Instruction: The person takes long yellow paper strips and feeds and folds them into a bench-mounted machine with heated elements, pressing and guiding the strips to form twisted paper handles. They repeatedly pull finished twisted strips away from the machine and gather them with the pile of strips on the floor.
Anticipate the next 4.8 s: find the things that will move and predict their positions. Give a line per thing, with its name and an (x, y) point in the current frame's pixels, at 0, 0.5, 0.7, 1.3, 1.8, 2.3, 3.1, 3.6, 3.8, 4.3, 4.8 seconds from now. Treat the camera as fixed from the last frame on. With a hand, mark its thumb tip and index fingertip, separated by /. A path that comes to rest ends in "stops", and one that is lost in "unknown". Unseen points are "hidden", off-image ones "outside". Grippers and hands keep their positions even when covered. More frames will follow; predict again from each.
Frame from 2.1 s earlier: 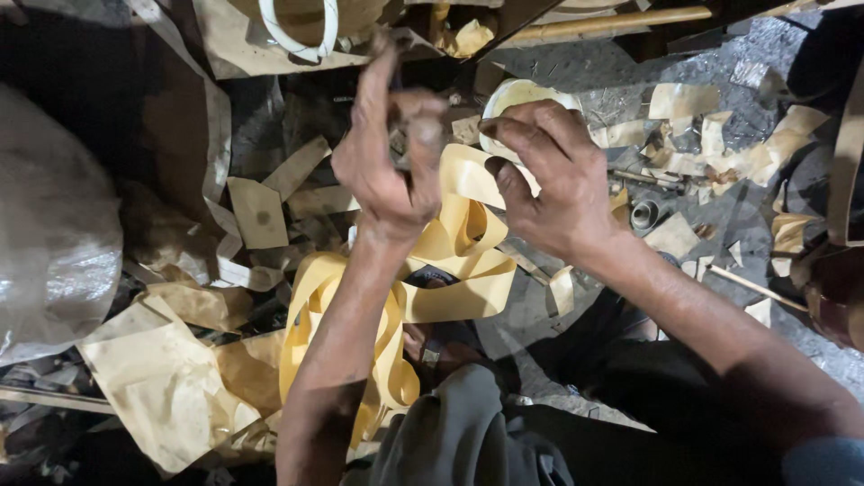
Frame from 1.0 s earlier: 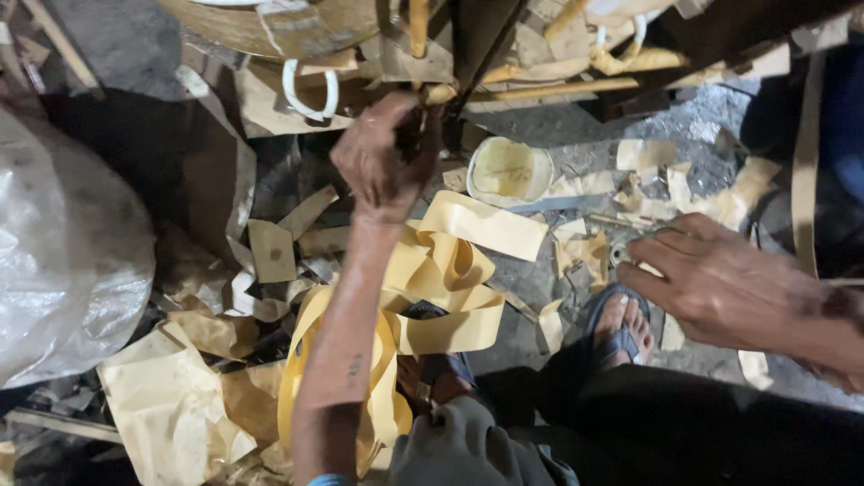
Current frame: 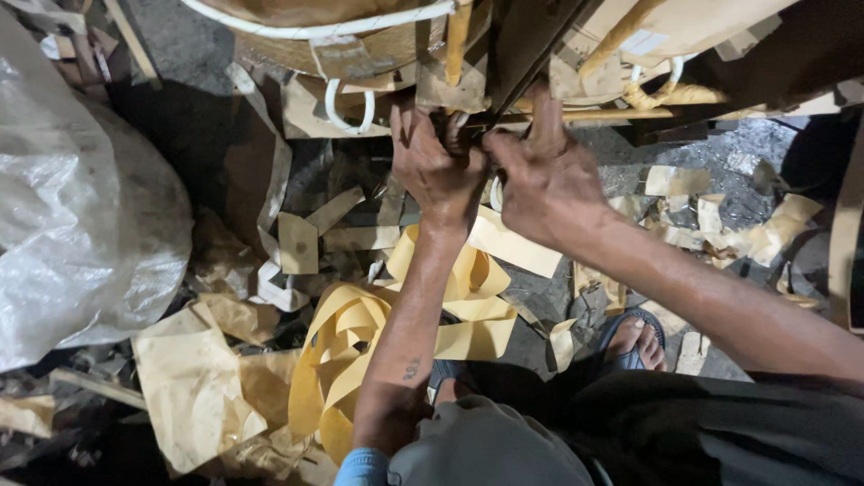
left hand: (463, 133)/(441, 106) (464, 104)/(441, 100) (452, 127)/(426, 89) (536, 104)/(569, 56) (476, 126)/(466, 92) (477, 130)/(468, 109) (476, 133)/(487, 128) (469, 127)/(491, 112) (487, 131)/(484, 109) (479, 117)/(468, 106) (492, 119)/(477, 102)
right hand: (527, 179)/(500, 148) (525, 178)/(507, 141) (549, 190)/(516, 159) (762, 165)/(785, 138) (568, 282)/(563, 240) (576, 285)/(560, 256) (557, 283)/(558, 260) (571, 285)/(562, 265) (571, 283)/(558, 261) (573, 287)/(556, 257) (571, 286)/(561, 264)

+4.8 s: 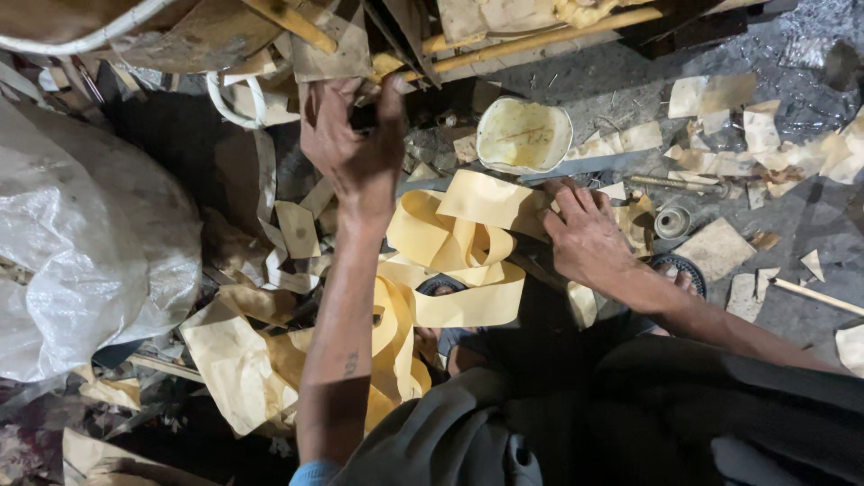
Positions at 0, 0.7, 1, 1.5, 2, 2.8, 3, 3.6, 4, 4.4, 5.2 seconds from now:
long yellow paper strip: (463, 243) (478, 234) (472, 235) (464, 241) stops
left hand: (391, 81)/(367, 65) (356, 96)/(341, 97) (351, 99)/(351, 115) (361, 92)/(354, 104) (398, 106)/(366, 102) (408, 75)/(377, 71) (418, 57)/(386, 65) (432, 54)/(386, 32) (436, 50)/(390, 39) (422, 89)/(388, 63) (466, 105)/(443, 76)
right hand: (563, 240)/(549, 217) (583, 185)/(581, 175) (590, 237)/(568, 216) (683, 20)/outside (686, 7)/outside (502, 48)/(513, 28) outside/(537, 19) outside/(580, 37) outside/(580, 35) (541, 12)/(582, 39) (588, 16)/(609, 55)

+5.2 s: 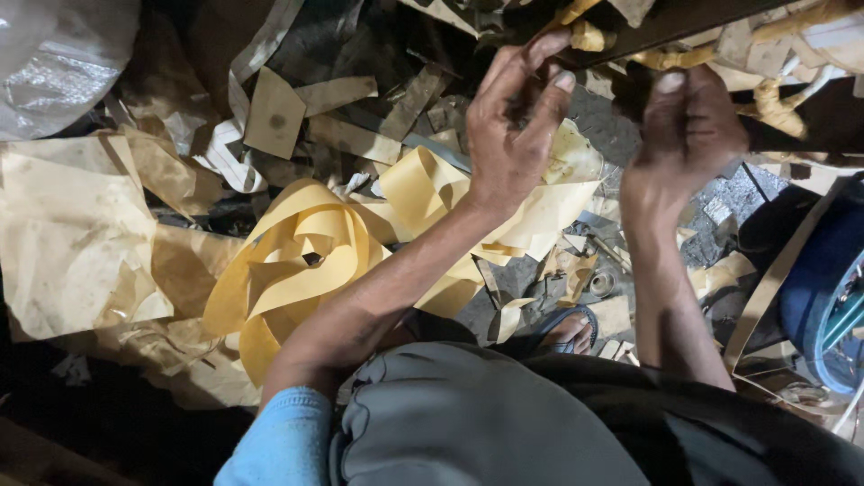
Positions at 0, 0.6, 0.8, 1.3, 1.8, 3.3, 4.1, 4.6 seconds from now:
long yellow paper strip: (421, 200) (421, 200) (421, 200) (421, 200) (421, 200) (421, 200) (457, 253) (447, 248)
left hand: (566, 80)/(561, 41) (576, 93)/(584, 54) (573, 98)/(579, 74) (548, 100)/(551, 69) (538, 88)/(538, 55) (466, 267)/(459, 215) (491, 309)/(520, 240) (492, 297)/(497, 274)
right hand: (674, 78)/(663, 117) (663, 81)/(657, 122) (676, 75)/(679, 124) (672, 89)/(640, 102) (597, 184)/(598, 155) (524, 285)/(539, 257) (591, 302)/(595, 284) (645, 304)/(649, 294)

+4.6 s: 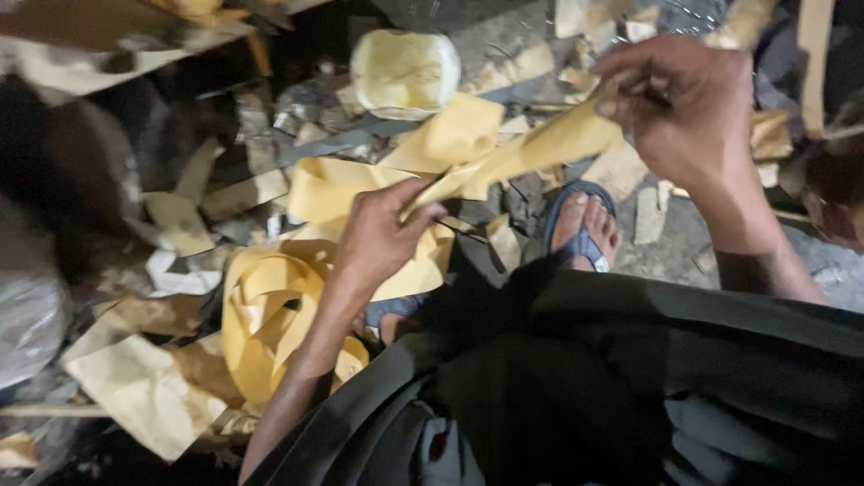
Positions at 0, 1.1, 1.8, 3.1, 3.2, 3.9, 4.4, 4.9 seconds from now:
long yellow paper strip: (344, 200) (386, 195) (258, 202) stops
short yellow paper strip: (533, 151) (559, 142) (436, 130) (413, 165) (423, 162) (421, 175) (407, 171) (420, 188)
left hand: (439, 214)/(435, 186) (392, 239)/(346, 159) (381, 177)/(377, 155) (324, 156)/(319, 149) (328, 167)/(317, 162) (332, 157)/(289, 136) (385, 137)/(362, 137) (385, 158)/(385, 148)
right hand: (616, 95)/(609, 79) (713, 87)/(703, 50) (656, 82)/(648, 57) (497, 173)/(494, 165) (514, 159)/(509, 146) (555, 163)/(547, 163) (419, 175)/(415, 161) (429, 181)/(427, 176)

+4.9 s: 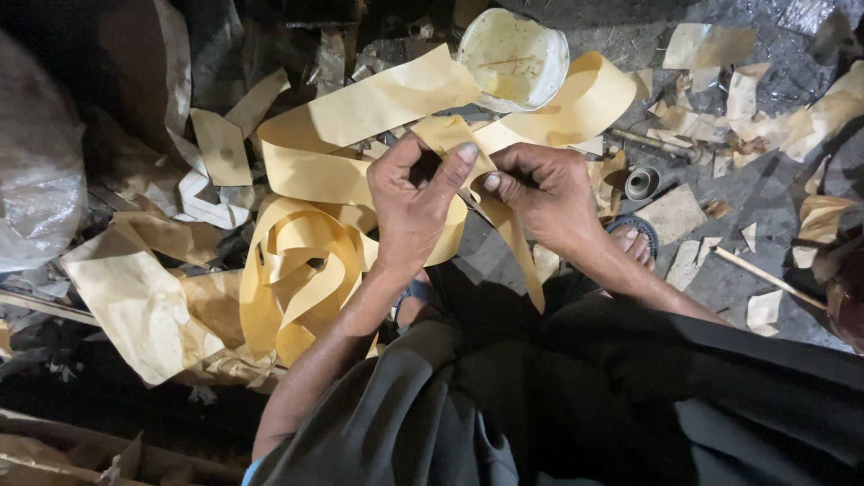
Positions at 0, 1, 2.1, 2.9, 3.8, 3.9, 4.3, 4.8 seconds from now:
short yellow paper strip: (483, 189) (461, 182) (658, 159) (848, 85) hidden hidden hidden hidden
left hand: (467, 151)/(467, 140) (451, 132)/(442, 123) (801, 51)/outside unknown
right hand: (489, 181)/(488, 176) (525, 117)/(529, 98) (826, 8)/outside unknown

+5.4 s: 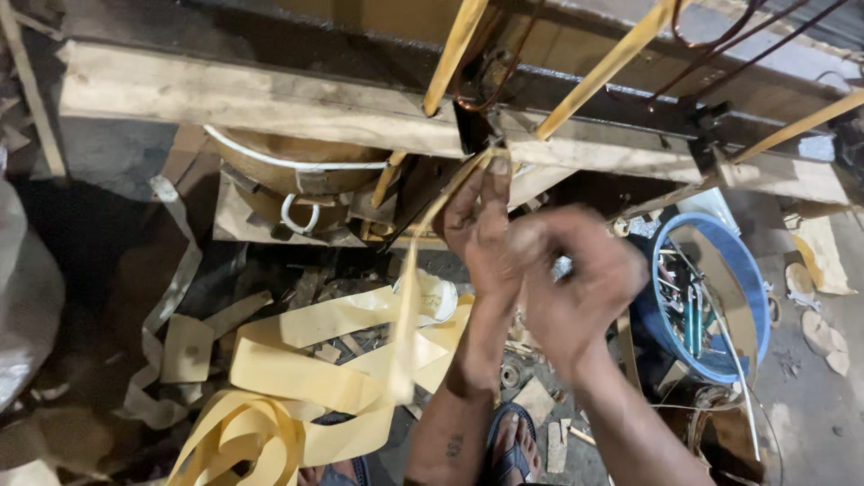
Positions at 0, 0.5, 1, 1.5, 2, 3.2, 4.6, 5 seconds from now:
short yellow paper strip: (416, 250) (399, 236) (417, 236) (407, 236) (413, 208) (544, 264) (439, 222) (428, 229)
left hand: (502, 181)/(503, 174) (469, 211)/(470, 178) (473, 198)/(477, 157) (459, 177)/(485, 183) (456, 179)/(470, 160) (490, 195)/(480, 168) (495, 217)/(478, 192) (486, 241)/(468, 223)
right hand: (501, 224)/(510, 224) (504, 164)/(514, 191) (492, 161)/(504, 182) (515, 192)/(532, 184) (521, 204)/(538, 182) (540, 278)/(555, 273) (520, 205)/(540, 218) (549, 212)/(583, 222)

